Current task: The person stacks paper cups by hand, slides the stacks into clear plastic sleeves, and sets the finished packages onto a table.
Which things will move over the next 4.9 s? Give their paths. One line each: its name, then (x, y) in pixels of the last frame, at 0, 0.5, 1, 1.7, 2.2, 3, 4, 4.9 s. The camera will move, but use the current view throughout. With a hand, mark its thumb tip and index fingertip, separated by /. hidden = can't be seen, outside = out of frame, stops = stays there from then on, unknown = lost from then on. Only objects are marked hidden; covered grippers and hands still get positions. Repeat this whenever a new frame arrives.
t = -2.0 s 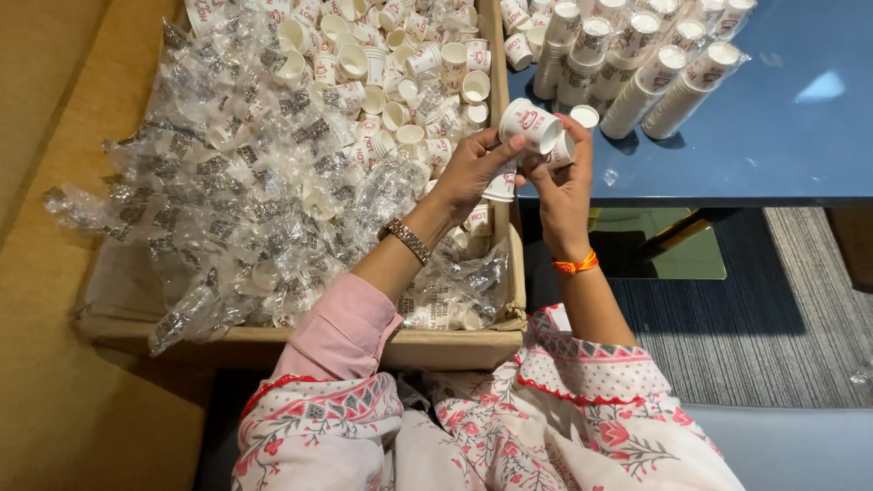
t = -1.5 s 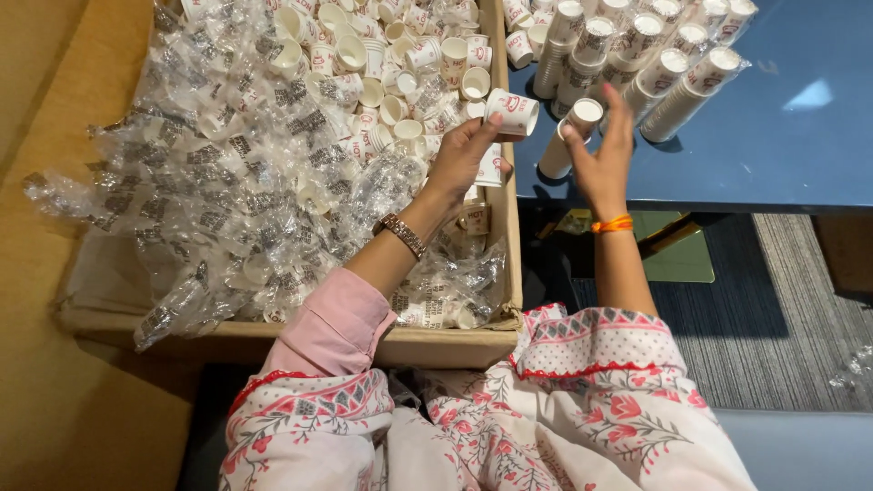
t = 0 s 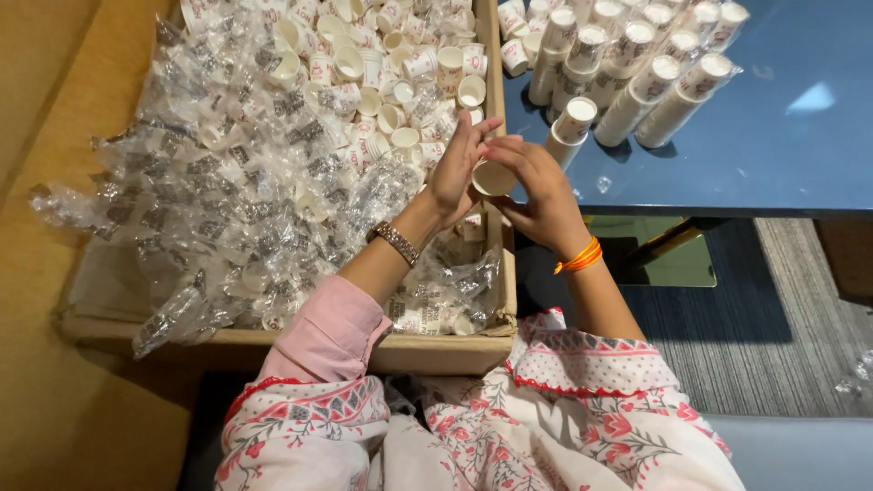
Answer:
tall stack of paper cups: (566, 135) (566, 135) (566, 135) (566, 135) (566, 135) (566, 135) (553, 148) (382, 230)
clear plastic sleeve: hidden hidden (420, 123) (479, 211) (541, 251) (620, 146) (562, 136) (379, 229)
white printed paper cup: (496, 175) (614, 101) hidden hidden hidden hidden hidden hidden
left hand: (457, 113)/(502, 121) (464, 246)/(470, 215) (431, 168)/(429, 131) (477, 133)/(506, 155) (508, 174)/(513, 184) (557, 106)/(559, 115) (503, 161)/(498, 164) (400, 152)/(411, 166)
right hand: (490, 200)/(484, 155) (601, 102)/(623, 88) (569, 128)/(594, 115) (505, 202)/(508, 174) (546, 179)/(560, 164) (608, 110)/(614, 109) (547, 175)/(551, 169) (427, 146)/(430, 147)

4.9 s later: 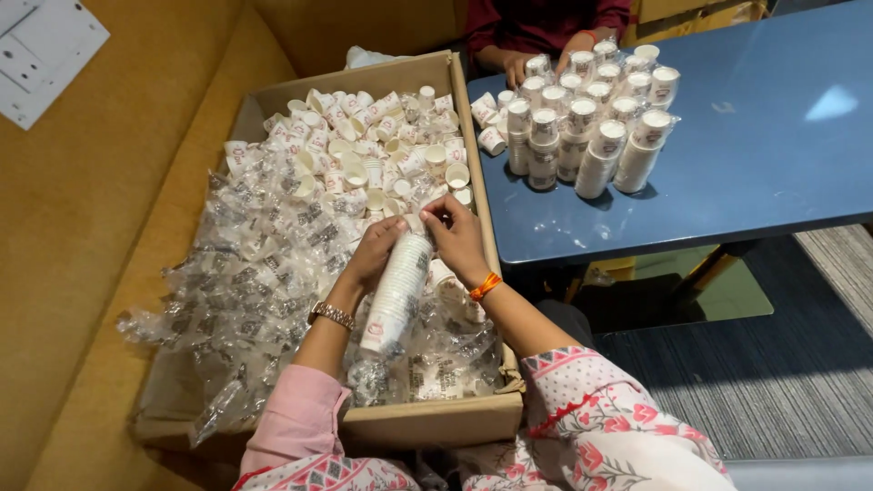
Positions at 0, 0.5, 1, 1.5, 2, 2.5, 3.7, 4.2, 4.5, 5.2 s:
tall stack of paper cups: (396, 291) (455, 305) (442, 279) (443, 279) (426, 254) (535, 158) (544, 172) stops
clear plastic sleeve: (396, 291) (454, 302) (440, 275) (442, 279) (426, 254) (535, 158) (544, 172) stops
white printed paper cup: hidden hidden hidden hidden hidden hidden hidden hidden (408, 180) (383, 216)
left hand: (403, 223)/(415, 233) (435, 247)/(438, 250) (413, 224)/(396, 219) (417, 233)/(421, 247) (413, 224)/(426, 226) (439, 252)/(437, 248) (412, 233)/(408, 225) (415, 235)/(411, 228) (403, 231)/(378, 204) (393, 240)/(373, 214)
right hand: (423, 213)/(427, 214) (429, 218)/(432, 214) (426, 223)/(426, 225) (436, 223)/(425, 222) (439, 265)/(429, 221) (529, 191)/(548, 173) (391, 176)/(393, 150) (416, 187)/(408, 174) (403, 179)/(396, 172) (382, 223)/(372, 208)

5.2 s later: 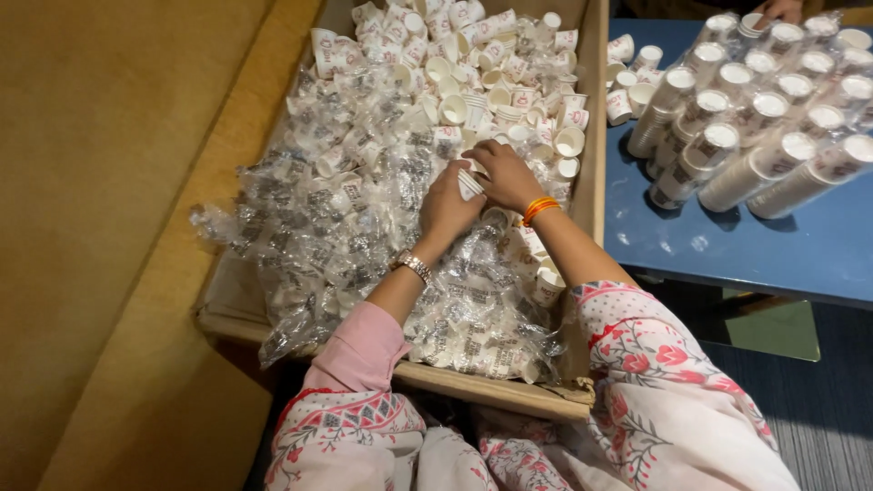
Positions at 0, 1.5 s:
left hand: (481, 197)/(466, 164) (471, 174)/(444, 152)

